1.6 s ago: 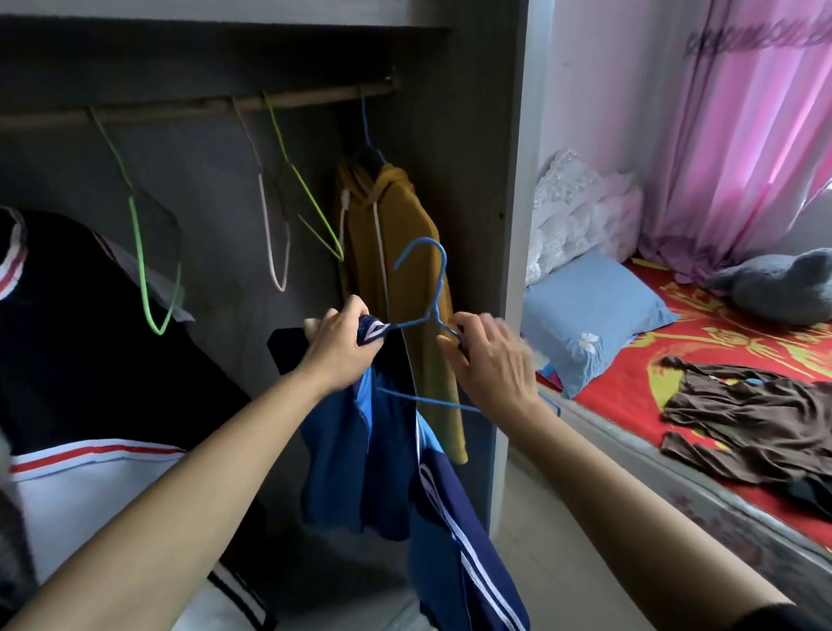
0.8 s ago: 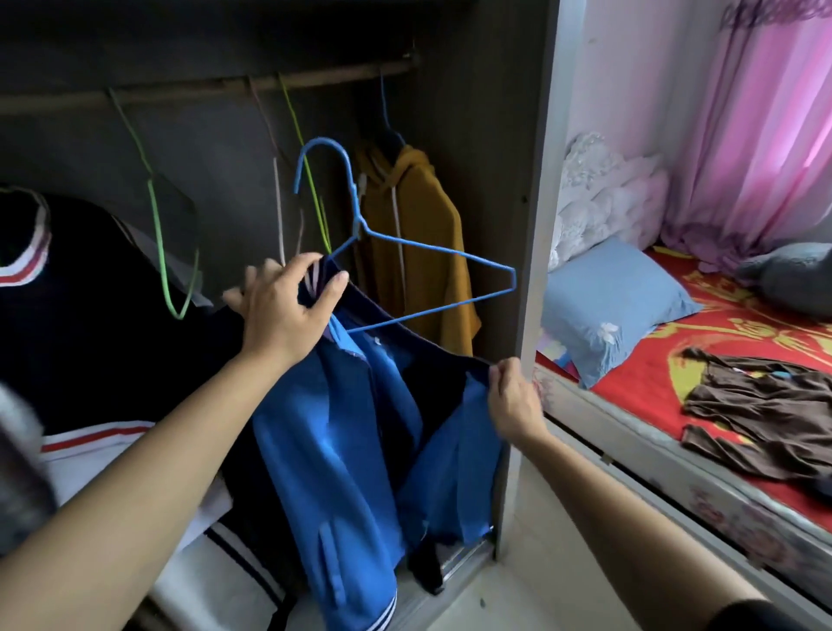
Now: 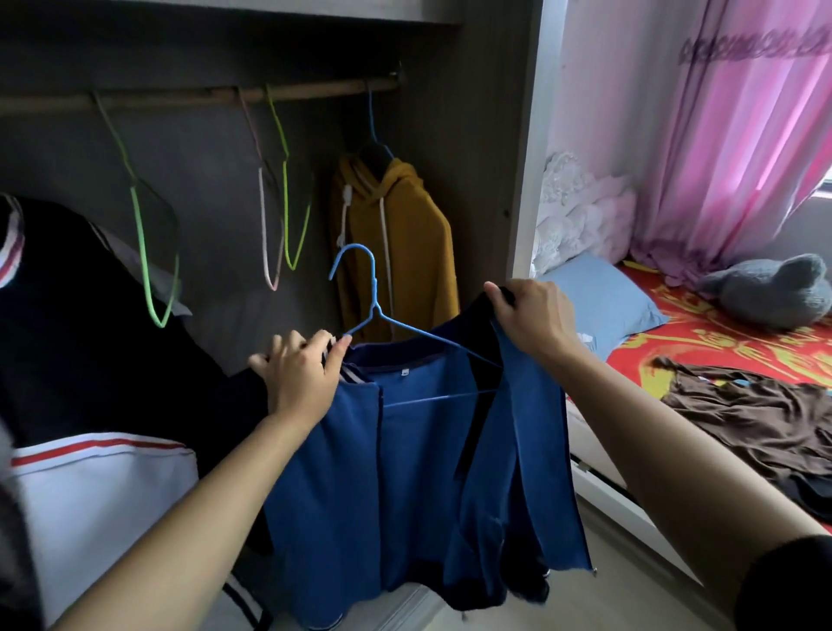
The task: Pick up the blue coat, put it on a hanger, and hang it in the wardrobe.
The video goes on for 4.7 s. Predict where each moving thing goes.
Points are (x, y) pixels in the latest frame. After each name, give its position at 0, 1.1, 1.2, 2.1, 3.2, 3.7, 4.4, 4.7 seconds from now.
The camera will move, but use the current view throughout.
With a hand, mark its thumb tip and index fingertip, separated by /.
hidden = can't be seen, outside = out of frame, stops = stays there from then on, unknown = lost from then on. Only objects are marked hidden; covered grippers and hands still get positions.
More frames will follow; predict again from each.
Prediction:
blue jacket with striped navy sleeves: (416, 462) (400, 411) (397, 407) (451, 447) (473, 421) (443, 316) (375, 289) (381, 296)
blue wire hanger: (380, 338) (368, 281) (365, 275) (429, 227) (422, 209) (395, 140) (335, 130) (333, 131)
pale pink wire hanger: (269, 215) (269, 215) (269, 215) (269, 215) (269, 215) (269, 215) (269, 228) (251, 227)
left hand: (343, 341)/(327, 364) (315, 273)/(323, 289) (306, 265)/(316, 282) (337, 235)/(338, 253) (393, 255)/(393, 252) (360, 178)/(367, 182) (278, 119)/(268, 80) (273, 126)/(264, 85)
right hand: (489, 281)/(509, 310) (455, 289)/(465, 267) (457, 284)/(475, 279) (468, 219)/(510, 248) (466, 205)/(492, 219) (411, 141)/(423, 156) (354, 162)/(349, 163) (345, 152)/(345, 148)

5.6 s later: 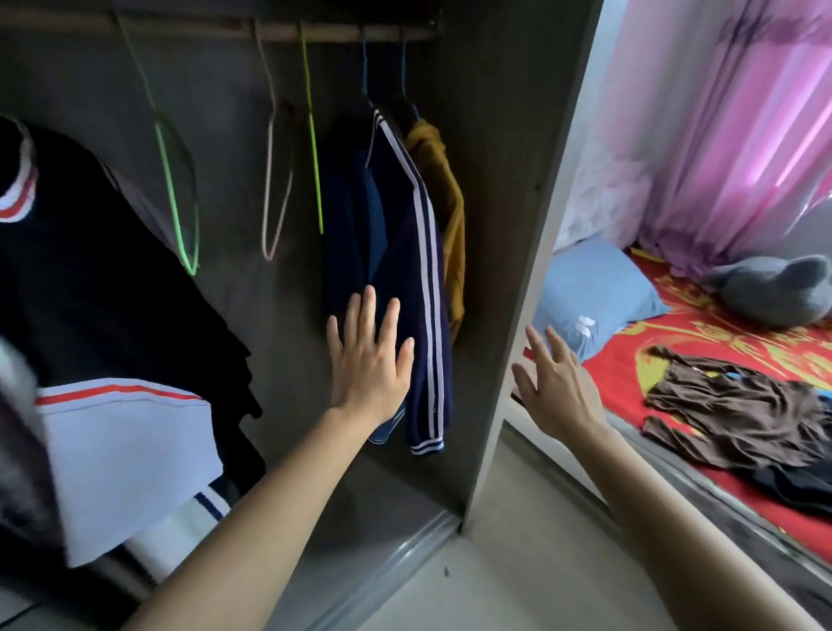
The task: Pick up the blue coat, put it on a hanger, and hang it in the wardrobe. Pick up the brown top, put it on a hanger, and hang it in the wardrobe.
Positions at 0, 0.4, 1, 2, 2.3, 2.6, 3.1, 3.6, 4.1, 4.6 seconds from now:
brown long-sleeved top: (734, 410) (734, 410) (734, 410) (734, 410) (742, 408) (755, 408) (732, 413) (826, 380) outside outside
left hand: (408, 342)/(391, 304) (625, 361)/(601, 324) outside (767, 418)/(761, 411) (761, 420)/(748, 422) (793, 404)/(807, 396) (780, 442)/(792, 444) (825, 350)/outside outside (819, 334)/outside
right hand: (516, 363)/(530, 325) (705, 402)/(737, 360) outside (812, 427)/outside (810, 428)/(809, 439) (823, 462)/(824, 460) (812, 481)/(811, 476) outside outside outside

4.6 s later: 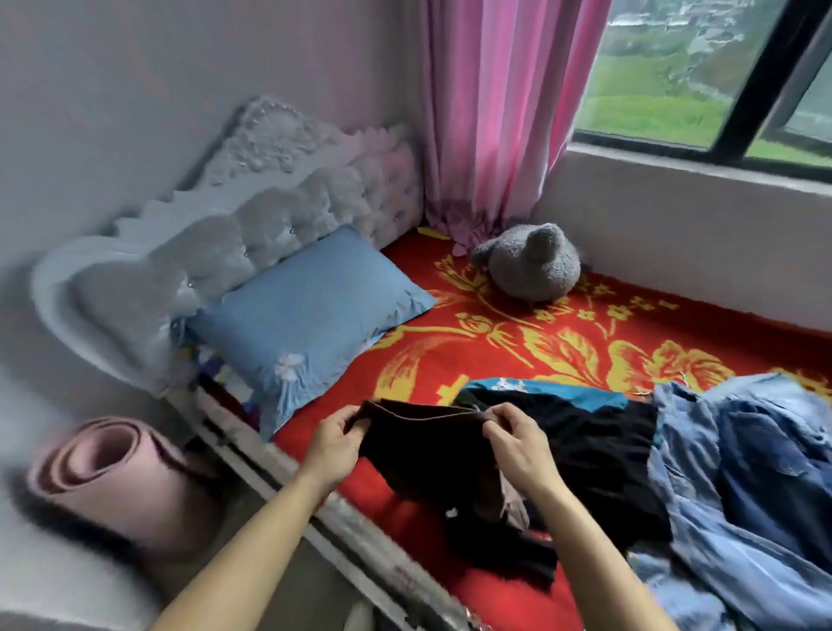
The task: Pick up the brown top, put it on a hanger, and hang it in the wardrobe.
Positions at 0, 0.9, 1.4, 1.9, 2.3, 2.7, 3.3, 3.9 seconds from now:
brown long-sleeved top: (429, 455) outside hidden outside hidden hidden outside outside

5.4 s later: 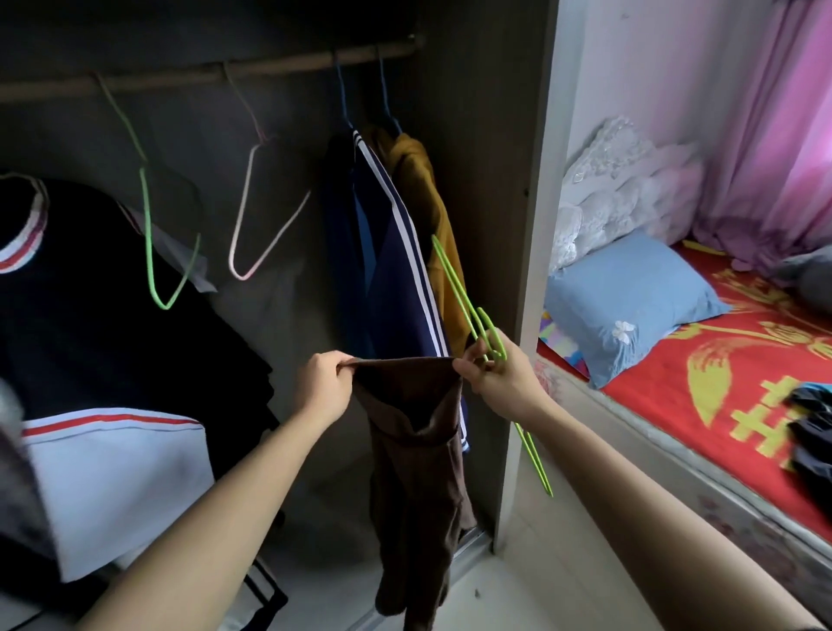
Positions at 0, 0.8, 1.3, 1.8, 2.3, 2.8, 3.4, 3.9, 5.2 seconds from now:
brown long-sleeved top: (416, 468) (385, 459) (389, 431) (415, 445) (362, 411) (356, 421) (347, 408) (323, 389) (374, 407)
lime-green wire hanger: (491, 364) (521, 419) (449, 429) (438, 403) (411, 359) (400, 377) (337, 319) (345, 299) (350, 318)
left hand: (341, 364)/(357, 361) (361, 351)/(358, 361) (384, 322)/(390, 324) (369, 305)/(373, 326) (346, 286)/(357, 293) (377, 290)/(390, 307) (330, 268)/(321, 275) (334, 249)/(325, 263) (353, 288)/(343, 293)
right hand: (457, 361)/(468, 355) (484, 358)/(478, 392) (413, 367)/(403, 391) (401, 346)/(409, 375) (399, 319)/(390, 344) (397, 327)/(397, 370) (452, 319)/(455, 317) (362, 363)/(366, 330) (402, 317)/(399, 309)

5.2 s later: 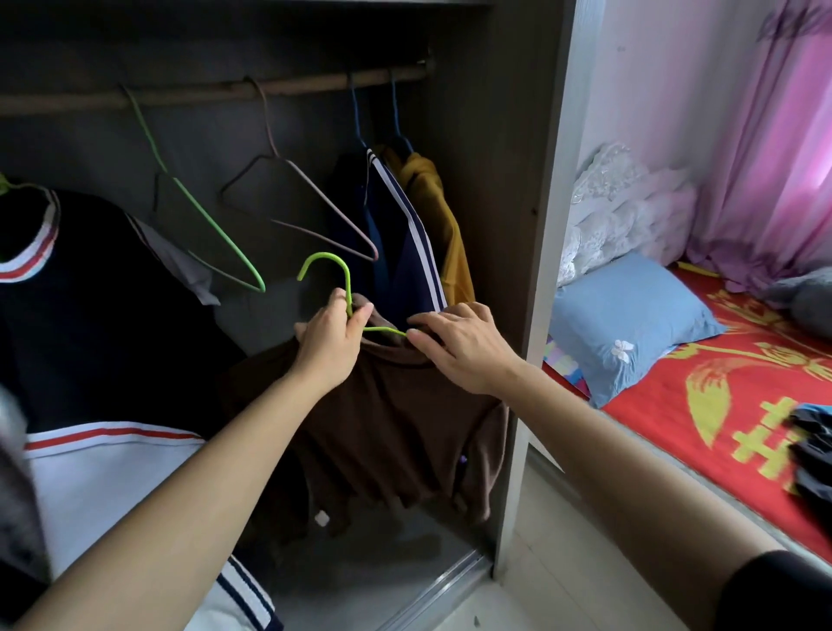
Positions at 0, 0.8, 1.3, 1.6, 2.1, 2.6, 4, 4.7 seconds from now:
brown long-sleeved top: (383, 423) (408, 434) (403, 417) (408, 432) (400, 451) (385, 391) (299, 329) (299, 329)
lime-green wire hanger: (361, 332) (424, 322) (382, 310) (383, 310) (360, 301) (315, 224) (232, 156) hidden
left hand: (366, 302)/(354, 307) (322, 319)/(328, 317) (352, 337)/(356, 334) (347, 341)/(341, 324) (326, 346)/(324, 336) (258, 224)/(266, 220) (203, 232)/(175, 186) (565, 448)/(536, 389)
right hand: (416, 331)/(411, 324) (455, 325)/(462, 339) (425, 301)/(419, 298) (439, 319)/(456, 327) (425, 295)/(429, 290) (370, 229)/(381, 236) (313, 255)/(313, 219) (686, 501)/(737, 447)

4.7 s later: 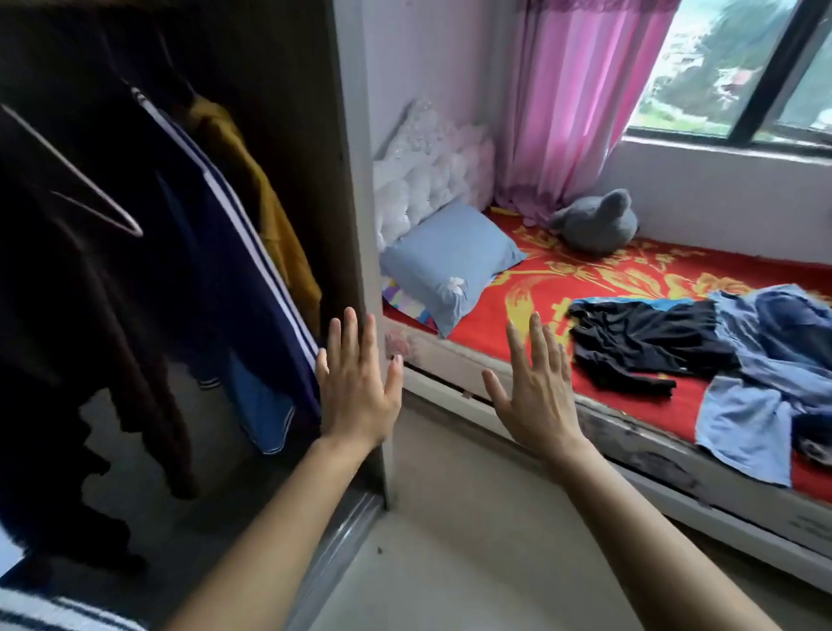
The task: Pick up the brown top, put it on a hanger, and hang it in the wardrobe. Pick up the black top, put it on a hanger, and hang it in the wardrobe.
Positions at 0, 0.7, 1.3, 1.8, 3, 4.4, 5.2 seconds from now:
black and teal top: (643, 338) (643, 338) (643, 338) (643, 338) (627, 361) (632, 339) (591, 494)
left hand: (397, 356)/(368, 315) (672, 311)/(656, 278) (662, 286)/(652, 268) (635, 361)/(627, 341) (576, 361)/(567, 355) (594, 301)/(597, 293) (527, 482)/(516, 471)
right hand: (489, 371)/(515, 323) (755, 343)/(796, 311) (712, 313)/(737, 296) (666, 369)/(684, 355) (598, 330)/(587, 320) (621, 290)/(607, 278) (594, 353)/(580, 318)

